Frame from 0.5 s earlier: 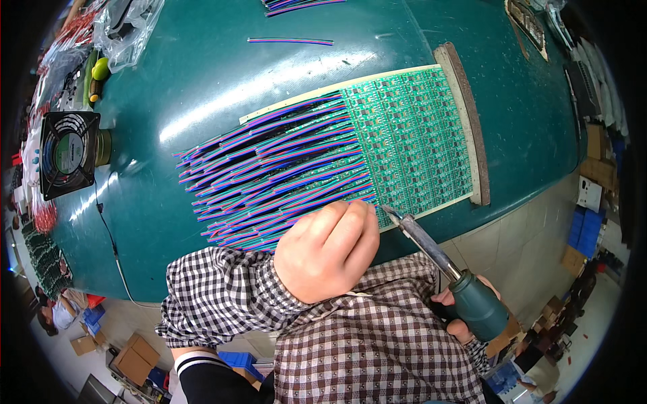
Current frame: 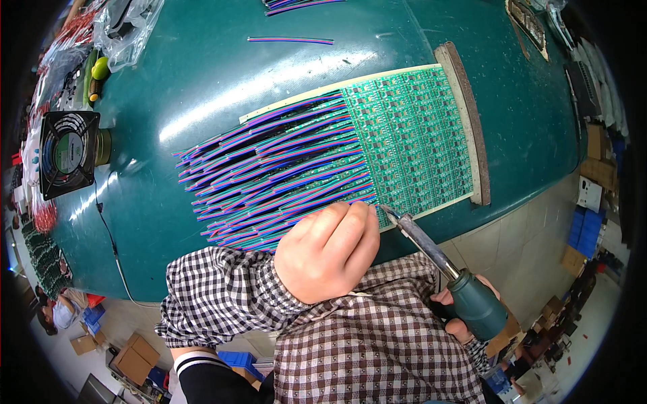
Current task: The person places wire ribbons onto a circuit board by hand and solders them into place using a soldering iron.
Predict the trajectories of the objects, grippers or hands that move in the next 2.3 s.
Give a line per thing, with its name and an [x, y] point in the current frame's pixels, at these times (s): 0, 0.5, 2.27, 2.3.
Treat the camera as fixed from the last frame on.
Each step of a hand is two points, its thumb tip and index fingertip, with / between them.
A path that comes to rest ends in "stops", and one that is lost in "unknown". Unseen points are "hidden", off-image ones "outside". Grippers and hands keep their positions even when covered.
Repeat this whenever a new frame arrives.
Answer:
soldering iron with green handle: [456, 279] [459, 278] [484, 266] [482, 269]
multicolored wire ribbon: [291, 39] [291, 39] [326, 216] [326, 217]
right hand: [437, 329]/[439, 296] [441, 331]/[440, 296] [486, 323]/[464, 269] [477, 329]/[461, 273]

